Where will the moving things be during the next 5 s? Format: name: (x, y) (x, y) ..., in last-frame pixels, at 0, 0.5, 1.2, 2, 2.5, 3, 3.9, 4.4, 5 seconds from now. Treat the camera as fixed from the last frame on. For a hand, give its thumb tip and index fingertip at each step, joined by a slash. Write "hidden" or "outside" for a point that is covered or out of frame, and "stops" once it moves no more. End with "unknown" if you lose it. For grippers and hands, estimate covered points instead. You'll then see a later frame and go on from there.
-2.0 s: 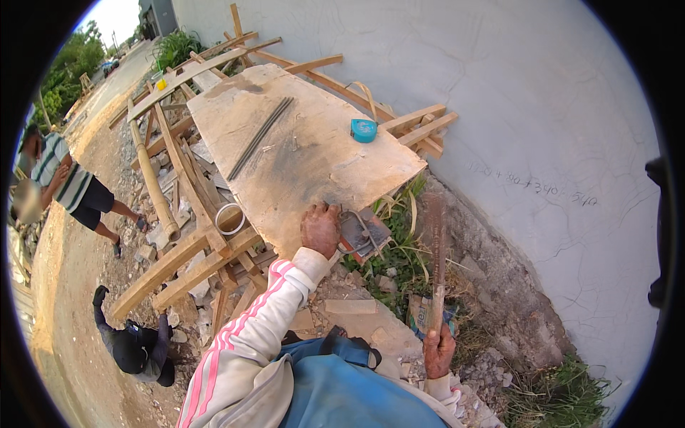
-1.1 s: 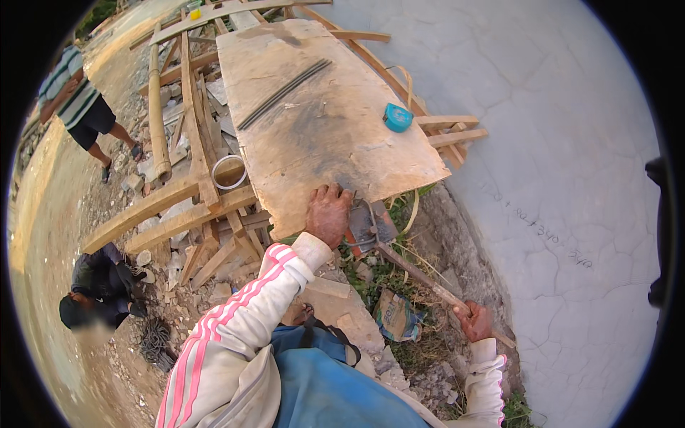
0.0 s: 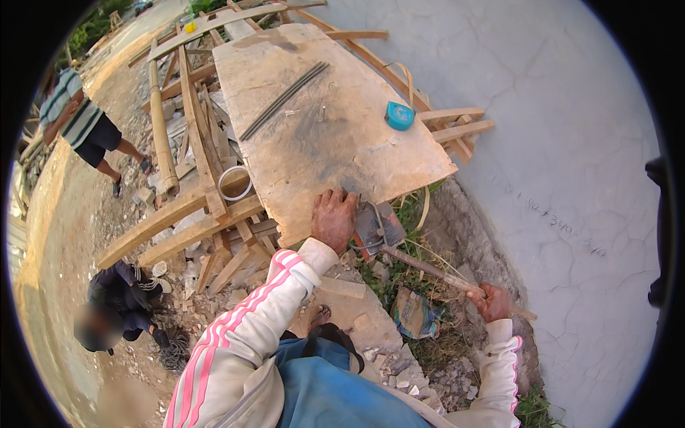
long rusty rebar bending wrench: (453, 280) (409, 317) (386, 321) (385, 324) (381, 335) (342, 330) (424, 310) (435, 266) (441, 304)
short steel rebar piece: (375, 208) (376, 208) (383, 208) (381, 208) (381, 209) (383, 210) (385, 207) (373, 197) (307, 288)
left hand: (352, 208)/(352, 201) (354, 205)/(353, 198) (362, 204)/(363, 198) (367, 249)/(367, 244) (364, 248)/(366, 245) (367, 255)/(371, 240) (365, 203)/(361, 198) (358, 196)/(360, 196) (305, 287)/(303, 279)
right hand: (467, 294)/(480, 297) (418, 347)/(426, 360) (382, 361)/(386, 373) (373, 368)/(376, 380) (368, 404)/(357, 413) (303, 386)/(291, 392) (348, 370)/(342, 377) (390, 338)/(386, 348) (416, 305)/(416, 316)

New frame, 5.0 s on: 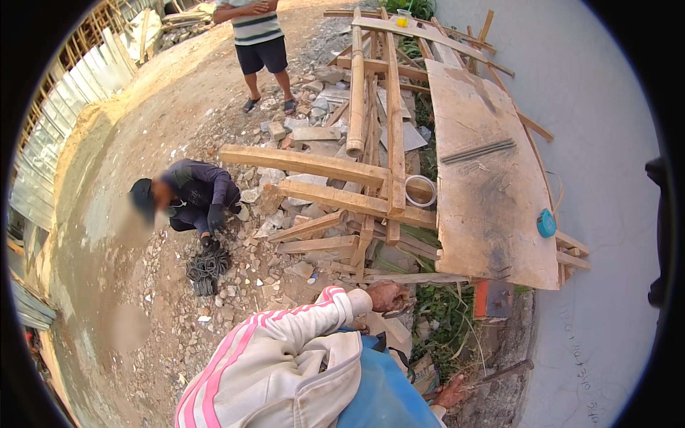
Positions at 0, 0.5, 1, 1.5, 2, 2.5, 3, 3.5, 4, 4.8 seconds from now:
long rusty rebar bending wrench: (476, 384) hidden hidden hidden hidden (388, 399) (459, 361) (486, 360) (499, 342) (502, 335)
short steel rebar piece: (400, 308) (288, 270) hidden hidden hidden hidden hidden hidden hidden hidden
short steel rebar piece: hidden hidden hidden hidden hidden (481, 155) (495, 261) (508, 303) (498, 289) (500, 286)
left hand: (400, 306)/(401, 299) (286, 275)/(284, 273) (324, 276)/(321, 277) (461, 173)/(455, 162) (453, 156)/(451, 154) (454, 166)/(452, 163) (428, 306)/(441, 301) (440, 358)/(444, 350) (479, 278)/(480, 270) (494, 272)/(504, 264)
right hand: (459, 375)/(451, 383) (401, 366)/(398, 375) (388, 370)/(383, 379) (391, 373)/(385, 381) (372, 382)/(365, 388) (369, 388)/(363, 390) (449, 347)/(449, 341) (474, 348)/(475, 345) (483, 347)/(482, 345) (486, 335)/(487, 334)

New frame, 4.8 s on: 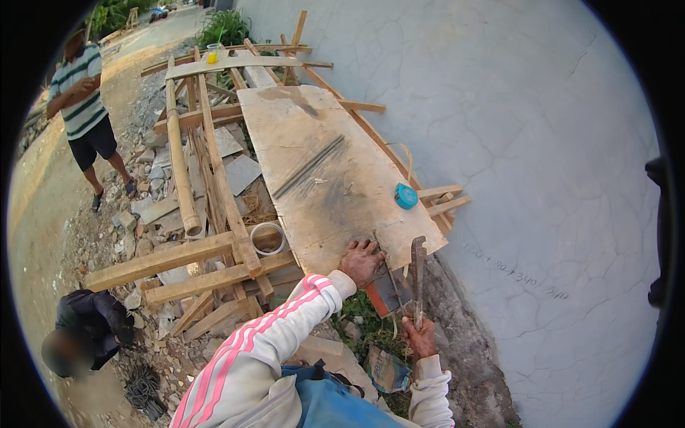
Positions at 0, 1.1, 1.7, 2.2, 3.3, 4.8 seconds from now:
long rusty rebar bending wrench: (418, 310) (436, 353) (444, 326) (442, 326) (416, 359) (390, 388)
short steel rebar piece: (390, 274) (394, 300) (392, 297) (391, 296) (396, 294) (397, 296)
left hand: (377, 267)/(382, 254) (374, 263)/(383, 252) (371, 262)/(382, 250) (371, 259)/(381, 247) (369, 341)/(366, 351) (349, 329)/(341, 324)
right hand: (404, 319)/(404, 316) (436, 356)/(440, 367) (441, 331)/(448, 331) (436, 330)/(445, 329) (413, 355)/(419, 371) outside

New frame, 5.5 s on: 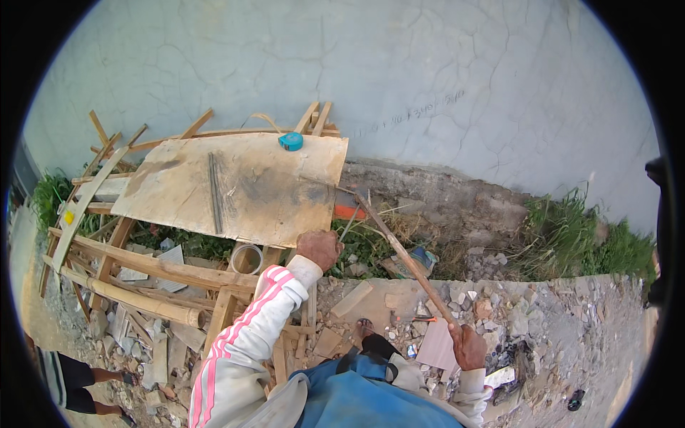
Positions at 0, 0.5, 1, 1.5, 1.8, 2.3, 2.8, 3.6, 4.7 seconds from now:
long rusty rebar bending wrench: (410, 262) (410, 259) (409, 267) (403, 262) (417, 194) (424, 206) (417, 145) (373, 179) (370, 180)
short steel rebar piece: (356, 196) (358, 193) (359, 194) (358, 193) (359, 193) (368, 185) (365, 159) (338, 189) (341, 195)
left hand: (340, 246)/(331, 243) (342, 246)/(332, 243) (333, 240)/(321, 238) (334, 244)/(327, 234) (344, 227)/(341, 222) (357, 219)/(348, 216) (350, 196)/(342, 202) (327, 220)/(320, 219) (327, 221)/(320, 219)
right hand: (450, 327)/(459, 338) (452, 321)/(461, 333) (440, 329)/(449, 338) (438, 330)/(448, 344) (438, 294)/(440, 306) (414, 240)/(416, 241) (419, 183)/(418, 186) (382, 206)/(382, 210) (386, 212)/(387, 216)

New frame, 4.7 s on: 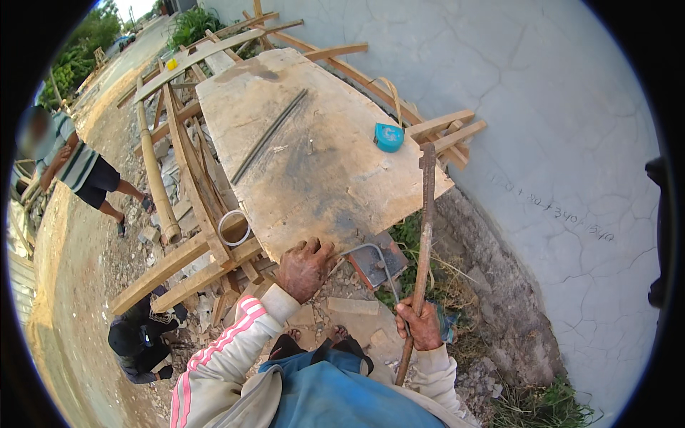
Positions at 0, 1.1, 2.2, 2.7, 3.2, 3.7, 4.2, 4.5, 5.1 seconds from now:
long rusty rebar bending wrench: (424, 257) (437, 308) (462, 288) (461, 304) (454, 326) (426, 352) (422, 360) (417, 363) (395, 363)
left hand: (333, 260)/(329, 252) (351, 250)/(358, 239) (352, 249)/(360, 237) (351, 248)/(358, 241) (357, 246)/(362, 239) (361, 246)/(366, 239) (368, 310)/(362, 249) (363, 306)/(366, 254) (356, 295)/(363, 257)
right hand: (399, 305)/(399, 307) (457, 342)/(467, 344) (482, 294)/(490, 298) (482, 314)/(487, 319) (464, 352)/(479, 355) (424, 379)/(440, 391) (415, 380)/(428, 395) (405, 383)/(417, 399) (384, 388)/(393, 403)

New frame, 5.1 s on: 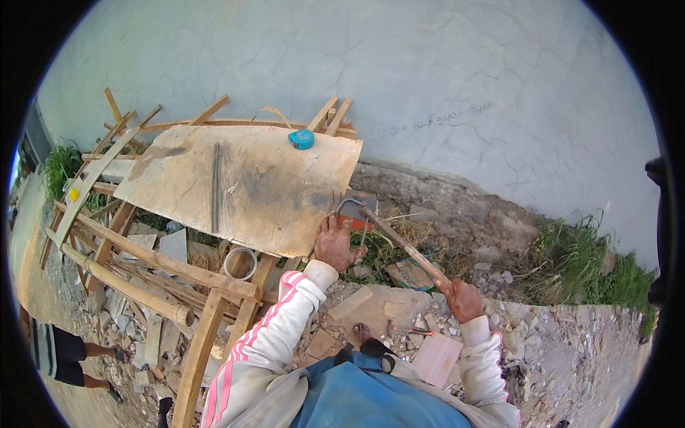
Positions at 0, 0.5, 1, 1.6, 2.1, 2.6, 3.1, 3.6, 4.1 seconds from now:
long rusty rebar bending wrench: (427, 265) (418, 277) (416, 275) (406, 278) (401, 275) (399, 279) (440, 207) (380, 183) (363, 180)
short steel rebar piece: (351, 200) (351, 200) (351, 200) (350, 200) (348, 201) (345, 201) (362, 196) (348, 180) (331, 197)
left hand: (362, 249)/(345, 220) (355, 248)/(345, 222) (356, 237)/(346, 231) (352, 247)/(343, 245) (349, 253)/(338, 250) (345, 248)/(333, 247) (364, 220)/(357, 226) (350, 216)/(353, 217) (316, 210)/(312, 216)
right hand: (438, 284)/(454, 293) (454, 329)/(462, 347) (451, 330)/(457, 349) (439, 340)/(442, 360) (441, 340)/(441, 357) (435, 344)/(438, 355) (435, 279)/(436, 285) (390, 228)/(379, 231) (376, 218)/(375, 223)

